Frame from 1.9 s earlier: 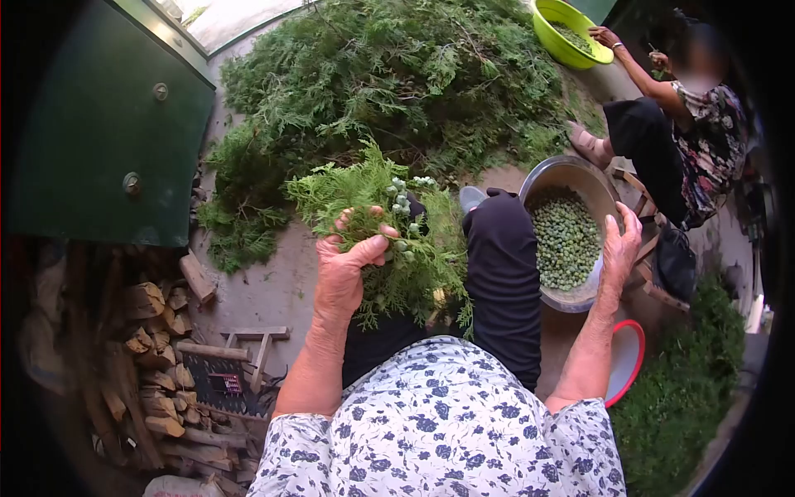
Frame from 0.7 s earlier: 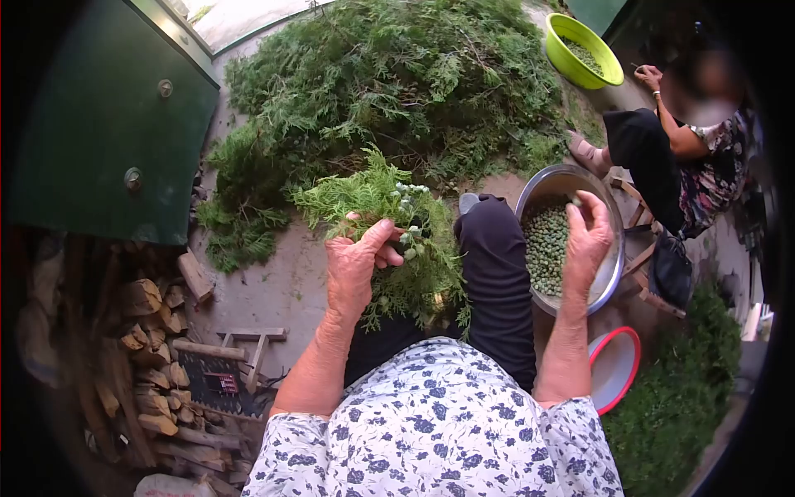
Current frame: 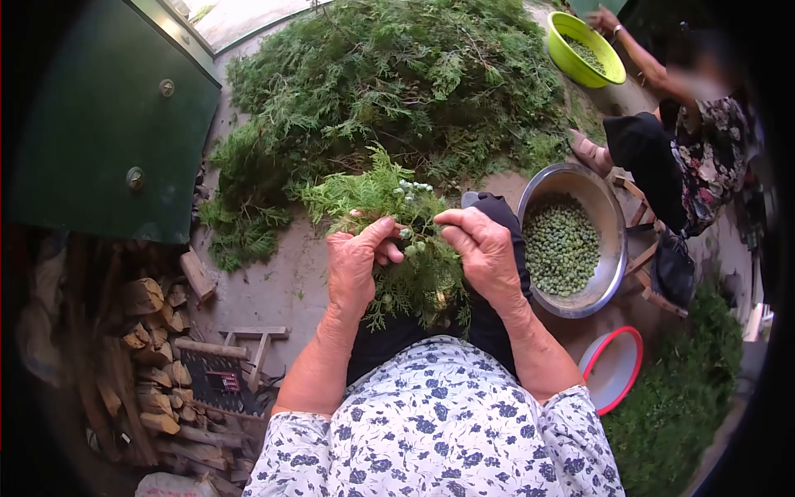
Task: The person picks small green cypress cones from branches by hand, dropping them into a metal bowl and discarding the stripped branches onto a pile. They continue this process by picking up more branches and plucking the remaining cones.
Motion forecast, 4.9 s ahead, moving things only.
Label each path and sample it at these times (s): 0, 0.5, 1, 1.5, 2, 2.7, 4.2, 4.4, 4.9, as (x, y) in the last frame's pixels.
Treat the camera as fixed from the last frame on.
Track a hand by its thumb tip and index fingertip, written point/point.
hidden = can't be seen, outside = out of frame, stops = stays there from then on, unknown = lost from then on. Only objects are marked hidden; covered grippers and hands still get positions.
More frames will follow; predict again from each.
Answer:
cypress branch with green cones: (390, 231) (386, 222) (395, 233) (389, 220) (401, 213) (400, 226) (404, 217) stops
left hand: (389, 220)/(395, 227) (393, 219)/(395, 220) (388, 216)/(399, 227) (398, 214)/(400, 211) (439, 228)/(439, 226) (416, 220)/(422, 226) (430, 231)/(425, 228) (416, 219)/(417, 220) (413, 215)/(413, 212)
right hand: (444, 235)/(442, 221) (409, 238)/(409, 224) (588, 223)/(593, 208) (429, 250)/(419, 232) (450, 223)/(443, 212) (591, 220)/(597, 210) (444, 219)/(440, 215) (502, 196)/(501, 187) (439, 227)/(442, 208)

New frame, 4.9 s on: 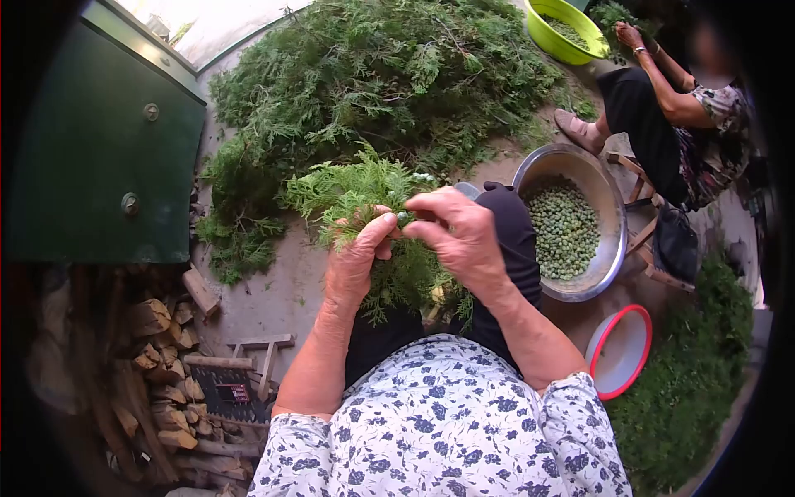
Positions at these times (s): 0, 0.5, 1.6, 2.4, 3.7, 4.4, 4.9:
cypress branch with green cones: (379, 217) (388, 229) (375, 228) (380, 212) (370, 214) (364, 197) (382, 203)
left hand: (388, 217)/(389, 213) (380, 218)/(381, 214) (354, 221)/(354, 202) (380, 247)/(391, 226) (371, 228)/(370, 219) (371, 236)/(368, 224) (397, 238)/(396, 232)
right hand: (415, 226)/(415, 207) (582, 206)/(585, 192) (423, 235)/(427, 213) (406, 248)/(405, 240) (417, 222)/(405, 210) (378, 229)/(377, 215) (418, 253)/(414, 246)

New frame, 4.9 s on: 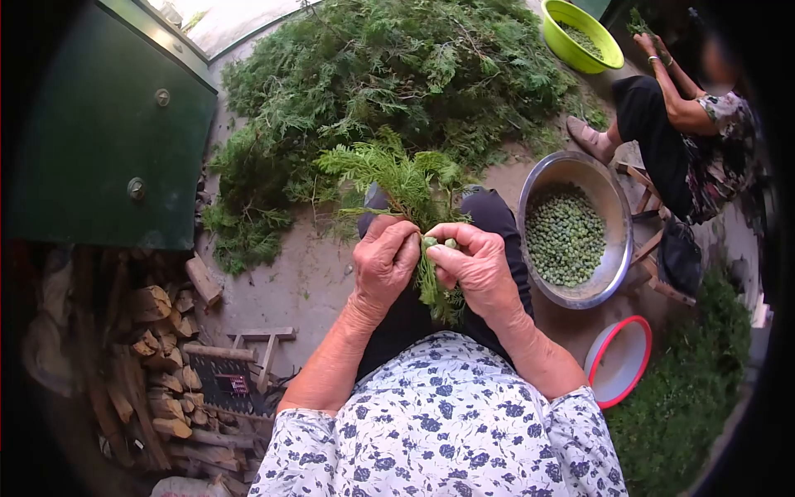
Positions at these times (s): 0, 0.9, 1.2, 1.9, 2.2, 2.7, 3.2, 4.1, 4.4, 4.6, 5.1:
cypress branch with green cones: (400, 199) (379, 222) (369, 216) (377, 217) (380, 211) (381, 208) (377, 215) (336, 240) (380, 117) (401, 87) (359, 88)
left hand: (413, 235)/(413, 229) (348, 213)/(356, 210) (351, 216)/(357, 214) (397, 256)/(402, 255) (381, 232)/(384, 232) (380, 234)/(380, 226) (346, 234)/(353, 229) (274, 260)/(281, 230) (286, 181)/(262, 165) (376, 110)/(377, 86) (429, 58)/(429, 58)
right hand: (434, 251)/(430, 244) (478, 260)/(476, 246) (376, 292)/(375, 274) (410, 286)/(410, 281) (427, 298)/(424, 284) (413, 269)/(412, 252) (584, 205)/(586, 201) (396, 226)/(406, 242) (456, 147)/(465, 162) (468, 128)/(478, 145) (422, 120)/(425, 124)

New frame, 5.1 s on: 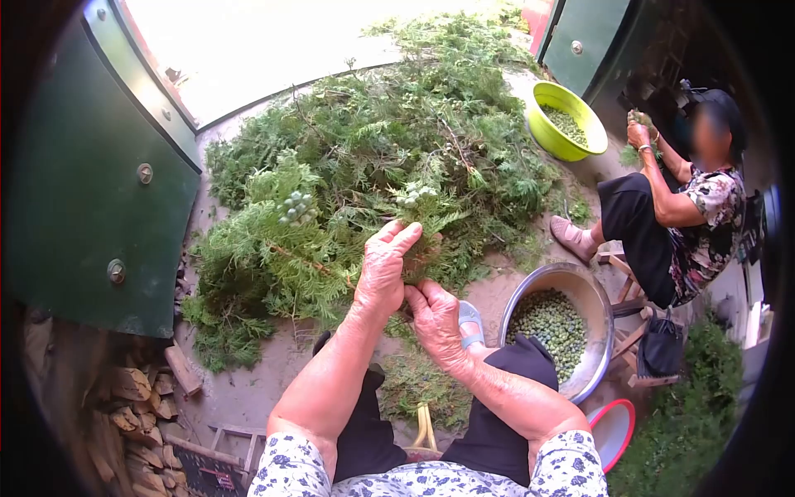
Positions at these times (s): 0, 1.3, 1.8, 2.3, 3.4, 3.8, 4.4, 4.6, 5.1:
cypress branch with green cones: (342, 255) (431, 257) (437, 262) (436, 261) (436, 267) (438, 274) (431, 278) (435, 276) (423, 273)
left hand: (420, 226)/(420, 222) (434, 224)/(437, 220) (445, 231)/(446, 224) (438, 232)/(442, 231) (447, 240)/(446, 241) (450, 254)/(448, 246) (445, 244)/(444, 241) (445, 252)/(445, 245) (418, 219)/(416, 221)
right hand: (408, 289)/(410, 291) (449, 227)/(449, 214) (450, 223)/(451, 208) (465, 211)/(460, 197) (470, 210)/(464, 206) (445, 233)/(442, 228) (445, 242)/(442, 227) (445, 239)/(444, 228) (582, 289)/(581, 280)

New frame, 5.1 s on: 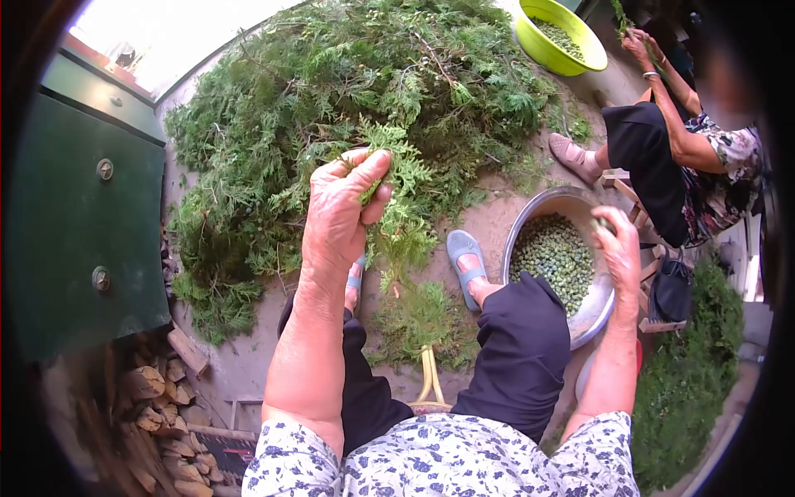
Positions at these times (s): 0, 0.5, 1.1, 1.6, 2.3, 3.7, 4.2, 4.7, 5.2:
cypress branch with green cones: (397, 224) (383, 225) (361, 176) (361, 185) (338, 167) (373, 170) (378, 176) (384, 178) (385, 178)
left hand: (382, 153)/(382, 155) (386, 153)/(388, 158) (299, 171)/(291, 178) (314, 170)/(299, 147) (315, 155)/(304, 142) (390, 171)/(388, 159) (399, 165)/(391, 147) (403, 171)/(398, 153) (395, 169)/(391, 154)
right hand: (598, 227)/(596, 216) (411, 258)/(415, 215) (417, 242)/(401, 217) (417, 285)/(404, 268) (456, 178)/(463, 153) (403, 169)/(401, 142) (426, 136)/(424, 125) (406, 162)/(410, 147) (401, 166)/(403, 150)

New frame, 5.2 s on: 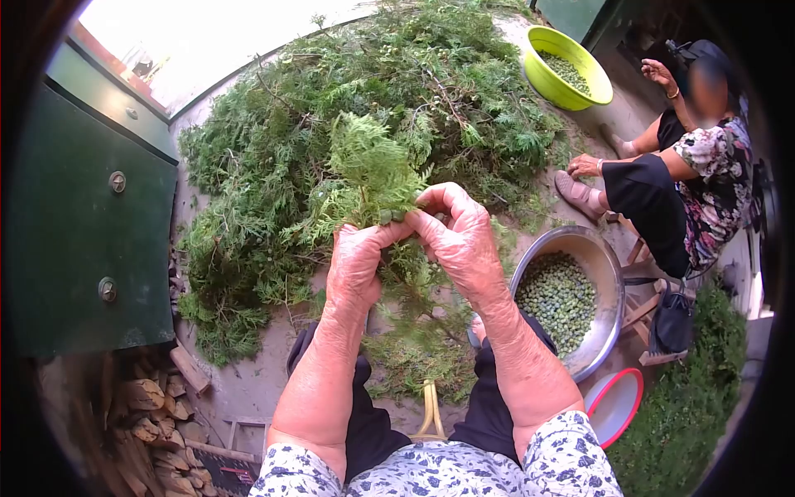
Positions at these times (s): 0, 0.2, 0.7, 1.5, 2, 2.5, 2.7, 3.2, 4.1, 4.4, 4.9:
left hand: (407, 223)/(404, 206) (404, 221)/(403, 206) (394, 216)/(392, 203) (394, 221)/(395, 207) (395, 223)/(399, 207) (400, 221)/(403, 206) (403, 221)/(409, 207) (383, 214)/(381, 201) (379, 213)/(376, 209) (388, 217)/(386, 213) (399, 212)/(391, 205)
right hand: (413, 220)/(415, 203) (413, 217)/(412, 204) (438, 199)/(428, 193) (410, 222)/(405, 205) (424, 213)/(421, 205) (429, 201)/(413, 201) (434, 198)/(419, 201) (441, 200)/(435, 197) (434, 203)/(423, 200) (412, 219)/(411, 208) (557, 201)/(558, 188)

